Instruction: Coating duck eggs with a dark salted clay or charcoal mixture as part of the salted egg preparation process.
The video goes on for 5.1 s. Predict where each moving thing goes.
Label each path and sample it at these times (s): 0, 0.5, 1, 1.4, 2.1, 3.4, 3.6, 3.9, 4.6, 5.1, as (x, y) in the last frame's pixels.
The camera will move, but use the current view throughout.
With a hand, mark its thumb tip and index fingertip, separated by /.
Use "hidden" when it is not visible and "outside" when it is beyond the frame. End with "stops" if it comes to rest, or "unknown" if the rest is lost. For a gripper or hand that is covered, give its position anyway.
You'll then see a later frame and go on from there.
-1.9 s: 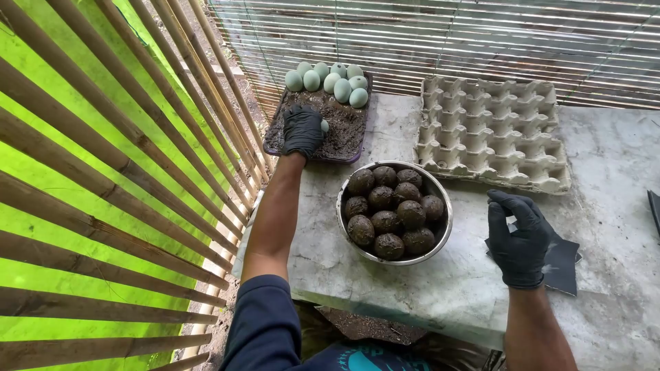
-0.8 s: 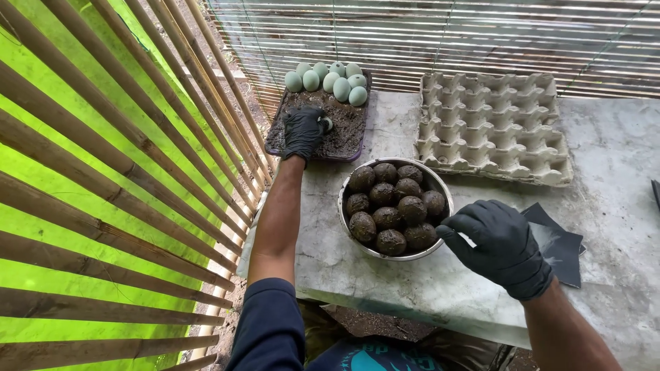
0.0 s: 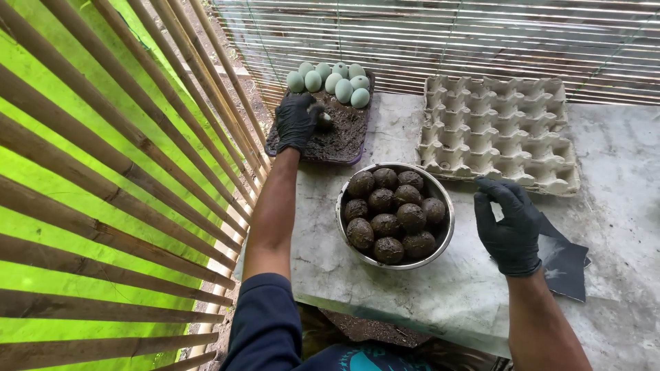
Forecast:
duck egg: (323, 121) (324, 113) (325, 117) (335, 109) (338, 130) (330, 130) (328, 132) (326, 133) (322, 137) (328, 139)
left hand: (319, 102)/(317, 110) (320, 105)/(321, 97) (327, 118)/(326, 115) (345, 111)/(339, 110) (337, 125)/(343, 117) (335, 126)/(328, 122) (334, 122)/(328, 119) (313, 133)/(320, 130) (323, 127)/(320, 132) (329, 141)/(335, 136)
right hand: (482, 191)/(481, 181) (479, 195)/(479, 185) (474, 195)/(473, 186) (473, 196)/(471, 187) (470, 198)/(468, 190) (470, 199)/(467, 191) (472, 198)/(470, 190) (472, 199)/(469, 191) stops

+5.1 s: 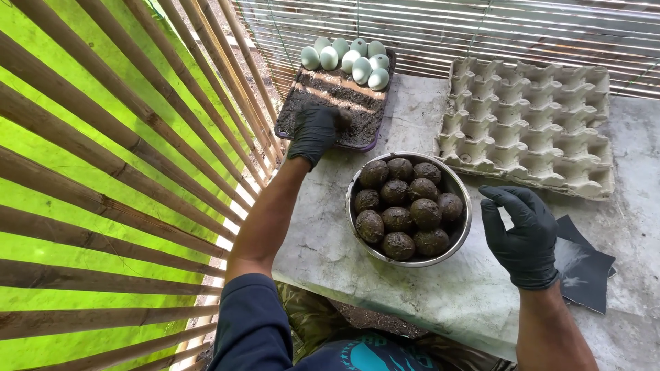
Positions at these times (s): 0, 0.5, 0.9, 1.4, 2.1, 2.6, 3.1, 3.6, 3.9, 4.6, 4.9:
duck egg: (340, 122) (352, 119) (355, 117) (343, 122) (328, 119) (326, 119) (324, 120) (321, 120) (322, 121) (336, 107) (337, 103)
left hand: (342, 123)/(348, 118) (342, 127)/(351, 125) (348, 120)/(371, 113) (340, 115)/(355, 104) (335, 119)/(348, 109) (330, 128)/(341, 119) (316, 139)/(339, 145) (307, 142)/(323, 136) (307, 116)/(318, 103) (316, 95)/(326, 76) (313, 86)/(308, 84)

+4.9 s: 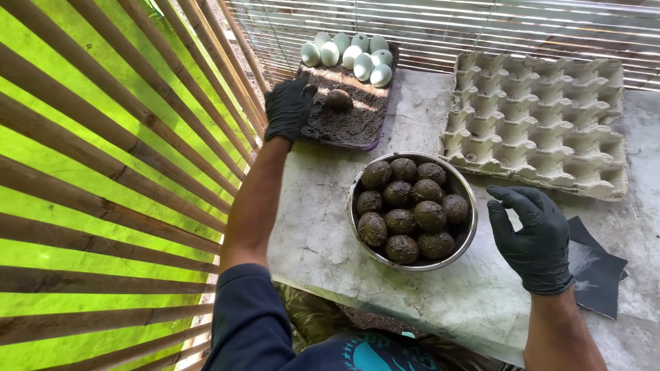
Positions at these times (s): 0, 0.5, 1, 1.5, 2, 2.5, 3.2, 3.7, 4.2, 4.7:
left hand: (314, 85)/(308, 83) (290, 134)/(293, 130) (302, 123)/(306, 126) (313, 119)/(314, 124) (318, 127)/(313, 125) (328, 111)/(324, 112) (342, 117)/(349, 111) (340, 130)/(349, 113) (344, 126)/(350, 107) (343, 100)/(348, 107)
right hand: (494, 199)/(493, 189) (486, 202)/(485, 192) (484, 203)/(483, 191) (483, 203)/(481, 191) (483, 202)/(482, 190) (484, 203)/(484, 191) (483, 207)/(483, 193) (481, 209)/(481, 194) (486, 208)/(485, 192) (488, 206)/(487, 190)

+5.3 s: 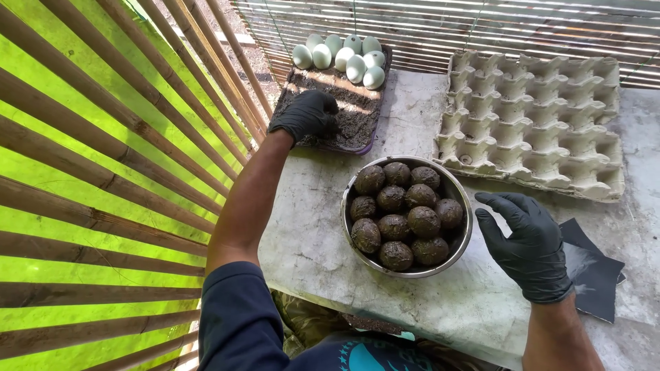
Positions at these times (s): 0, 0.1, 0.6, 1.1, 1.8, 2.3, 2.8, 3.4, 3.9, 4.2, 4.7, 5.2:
duck egg: (329, 114) (331, 113) (333, 108) (334, 103) (340, 115) (348, 118) (340, 113) (330, 107) (344, 119) stops
left hand: (331, 116)/(339, 113) (341, 113)/(341, 107) (338, 125)/(325, 124) (332, 101)/(339, 105) (340, 104)/(343, 91) (344, 129)/(361, 102) (340, 85)/(339, 95) (318, 99)/(321, 106) (348, 88)/(345, 105) (345, 110)/(353, 114) (357, 119)/(350, 127) (359, 118)/(351, 124)

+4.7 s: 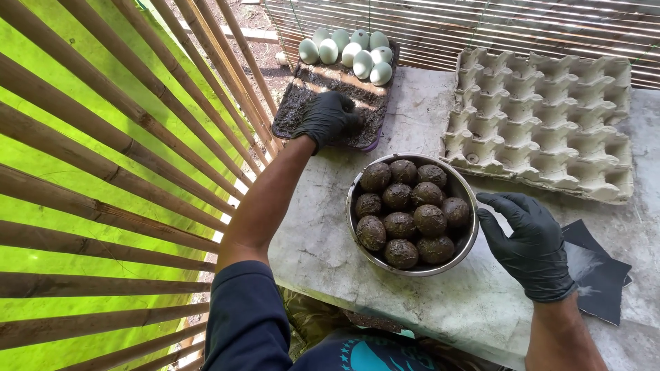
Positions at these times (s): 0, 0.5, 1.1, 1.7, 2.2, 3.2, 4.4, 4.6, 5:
duck egg: (353, 117) (352, 117) (351, 116) (349, 116) (348, 115) (326, 114) (370, 158) (393, 183) (453, 167)
left hand: (364, 115)/(357, 123) (366, 114)/(357, 120) (330, 90)/(336, 90) (352, 106)/(353, 90) (343, 110)/(345, 114) (336, 121)/(334, 117) (374, 173)/(379, 151) (402, 193)/(405, 171) (452, 176)/(469, 164)
right hand: (484, 210)/(483, 196) (484, 211)/(482, 196) (485, 211)/(485, 195) (486, 212)/(485, 197) (486, 211)/(484, 196) (483, 214)/(482, 198) (498, 206)/(499, 193) (504, 204)/(505, 191) (529, 201)/(529, 188)

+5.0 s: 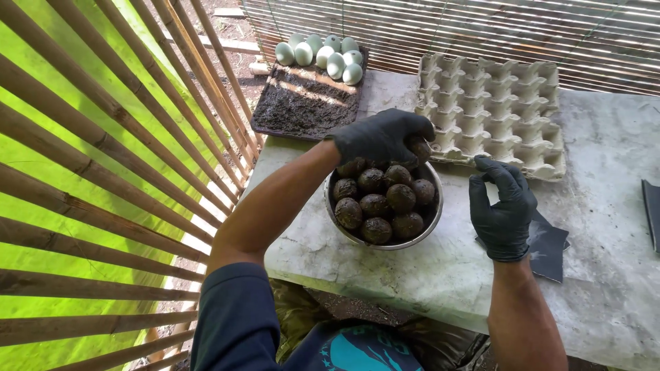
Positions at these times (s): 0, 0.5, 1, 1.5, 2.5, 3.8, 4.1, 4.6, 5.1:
duck egg: (417, 148) (424, 163) stops
duck egg: (335, 66) (335, 66) (335, 66) (335, 66) (333, 68) hidden hidden hidden (316, 116)
left hand: (416, 158)/(430, 146) (433, 172)/(434, 160) (429, 165)/(442, 161) (432, 166)/(448, 153) (333, 85)/(342, 68) (293, 100)/(302, 93) (314, 102)/(288, 106) (320, 112)/(317, 109) (316, 123)/(321, 106)
right hand: (480, 173)/(479, 161) (505, 168)/(506, 157) (507, 168)/(504, 158) (502, 168)/(499, 157) (500, 170)/(501, 160) (487, 170)/(484, 163) stops

